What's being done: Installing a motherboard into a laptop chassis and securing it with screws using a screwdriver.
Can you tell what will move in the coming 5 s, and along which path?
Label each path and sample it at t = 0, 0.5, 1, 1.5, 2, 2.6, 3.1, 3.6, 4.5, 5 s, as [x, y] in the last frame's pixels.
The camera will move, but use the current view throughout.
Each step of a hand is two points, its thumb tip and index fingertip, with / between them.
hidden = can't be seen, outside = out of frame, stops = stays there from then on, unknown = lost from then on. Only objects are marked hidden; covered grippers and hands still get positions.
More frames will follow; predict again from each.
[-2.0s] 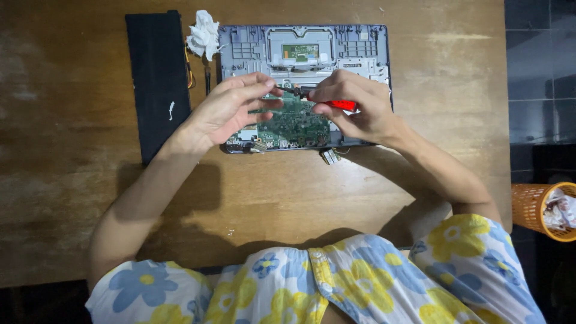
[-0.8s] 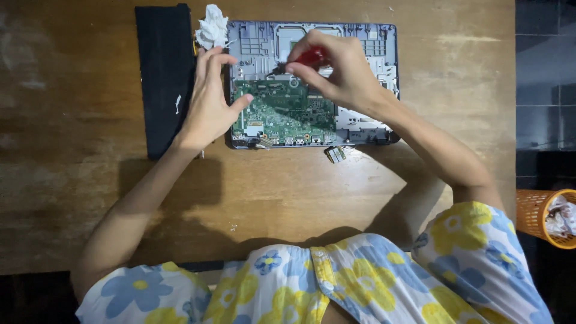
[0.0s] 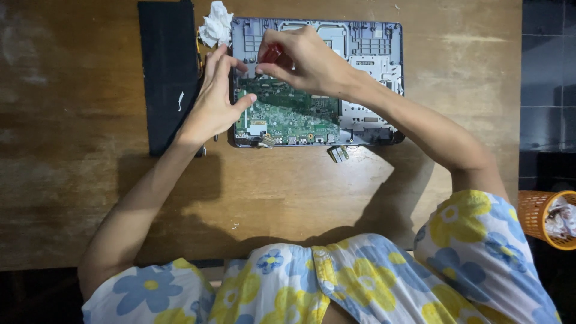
right hand: [256, 69]/[263, 63] [259, 75]/[261, 72] [244, 55]/[261, 55] [248, 49]/[269, 59] [251, 59]/[253, 54] [245, 71]/[239, 49] [232, 78]/[239, 44] [238, 76]/[242, 53] [257, 55]/[239, 50] [257, 55]/[252, 63]

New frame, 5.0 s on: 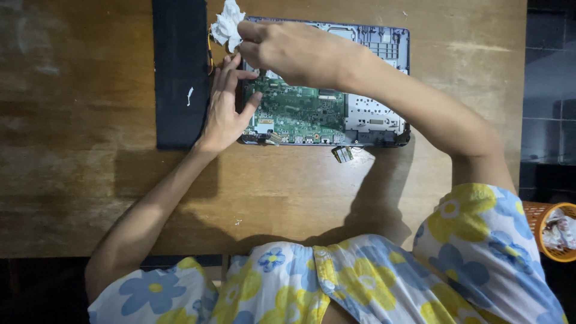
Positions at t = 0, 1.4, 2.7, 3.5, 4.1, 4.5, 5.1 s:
red-handled screwdriver: hidden [262, 65] [264, 53] [269, 63] [262, 61] [268, 51] [318, 61]
left hand: [260, 93]/[254, 76] [260, 93]/[255, 76] [277, 65]/[265, 60] [273, 70]/[264, 63] [271, 65]/[268, 62] [276, 67]/[275, 58] [279, 67]/[286, 65]
right hand: [269, 55]/[264, 62] [278, 50]/[275, 57] [246, 56]/[274, 44] [252, 56]/[281, 51] [277, 58]/[272, 62] [262, 47]/[277, 46] [324, 45]/[329, 44]

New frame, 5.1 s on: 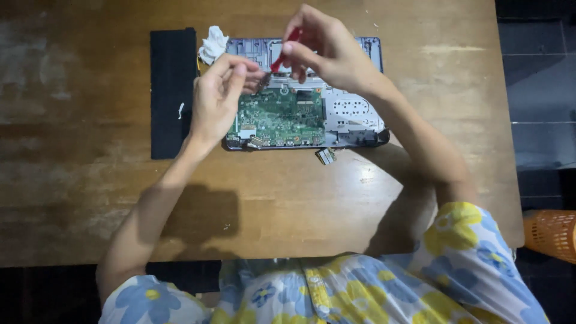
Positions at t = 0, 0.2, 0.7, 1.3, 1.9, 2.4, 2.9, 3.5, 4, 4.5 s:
red-handled screwdriver: [280, 60] [296, 58] [304, 72] [311, 80] [316, 75] [312, 77] [342, 54] [337, 60] [325, 79] [338, 76]
left hand: [247, 69]/[256, 69] [273, 78]/[274, 74] [274, 87]/[281, 83] [291, 97]/[289, 88] [298, 88]/[294, 84] [293, 84]/[296, 83] [277, 61]/[276, 59] [285, 70]/[278, 69] [287, 70]/[285, 67] [295, 84]/[291, 81]
right hand: [283, 46]/[288, 45] [305, 46]/[305, 43] [307, 70]/[304, 69] [311, 76]/[318, 79] [315, 74]/[324, 77] [309, 79]/[313, 80] [348, 47]/[350, 53] [344, 56]/[346, 56] [321, 85]/[325, 78] [338, 79]/[344, 76]

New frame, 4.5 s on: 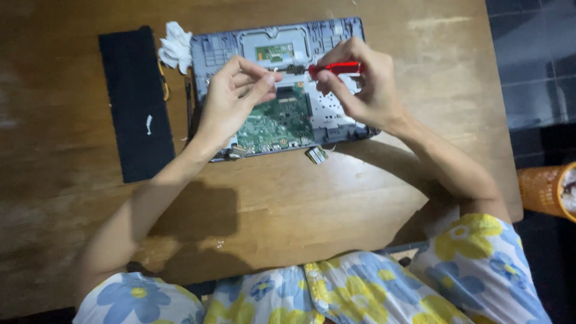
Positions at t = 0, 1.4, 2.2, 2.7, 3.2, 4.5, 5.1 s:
red-handled screwdriver: [318, 69] hidden [333, 113] [338, 107] [336, 107] [367, 112] [354, 121]
small wireless card with wires: [316, 155] [324, 147] [316, 130] stops
left hand: [270, 81]/[266, 79] [308, 144]/[304, 127] [314, 135]/[310, 121] [304, 129]/[306, 118] [312, 142]/[306, 121] [315, 147]/[320, 130] [310, 144]/[319, 132]
right hand: [318, 73]/[325, 68] [338, 140]/[336, 137] [324, 140]/[323, 120] [316, 140]/[321, 122] [320, 139]/[322, 121] [366, 122]/[363, 110] [349, 130]/[344, 129]

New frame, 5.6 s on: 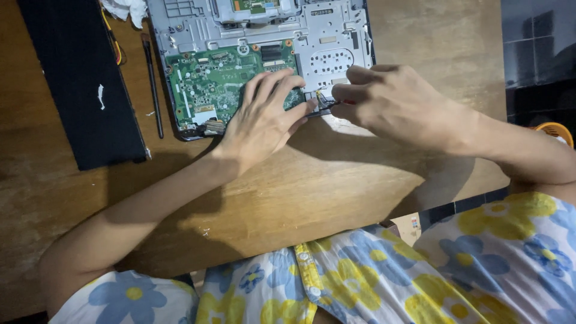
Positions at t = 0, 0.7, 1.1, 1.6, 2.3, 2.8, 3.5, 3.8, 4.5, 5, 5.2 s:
red-handled screwdriver: [340, 103] hidden hidden [341, 92] [337, 102] [335, 98] [344, 91] [353, 89] [353, 92] [348, 105] [350, 99]
left hand: [303, 115]/[311, 100] [309, 117]/[306, 93] [304, 120]/[313, 103] [305, 120]/[315, 100] [301, 122]/[310, 95] [325, 123]/[325, 84] [346, 108]/[360, 88] [355, 116]/[348, 103] [350, 110]/[341, 98] [335, 108]/[348, 102] [347, 110]/[343, 104]
right hand: [359, 112]/[350, 111] [341, 98]/[333, 102] [340, 108]/[329, 92] [329, 106]/[351, 91] [338, 100]/[347, 97] [336, 98]/[327, 85] [347, 106]/[334, 79] [347, 102]/[367, 90] [344, 110]/[356, 91] [366, 110]/[345, 103] [346, 114]/[349, 94]

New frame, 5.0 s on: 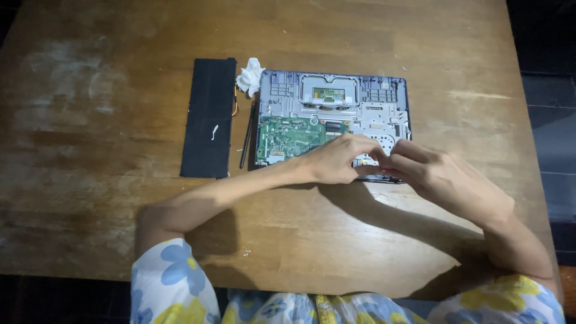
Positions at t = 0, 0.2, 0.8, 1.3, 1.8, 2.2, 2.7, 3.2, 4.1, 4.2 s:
red-handled screwdriver: [385, 168] [387, 164] [386, 166] [388, 170] [384, 155] [398, 142] [343, 139] [291, 146] [291, 140] [290, 139]
left hand: [374, 170]/[386, 167] [384, 173]/[381, 167] [386, 172]/[375, 166] [383, 175]/[384, 170] [387, 171]/[389, 162] [354, 122]/[366, 123] [283, 167]/[284, 153] [274, 165]/[273, 155] [272, 157]/[273, 159] [272, 156]/[273, 158]
right hand: [399, 174]/[382, 165] [382, 174]/[386, 159] [385, 175]/[382, 157] [387, 179]/[383, 156] [379, 157]/[390, 150] [402, 147]/[412, 138] [346, 161]/[330, 163] [288, 164]/[288, 163] [285, 161]/[286, 156] [285, 162]/[285, 156]

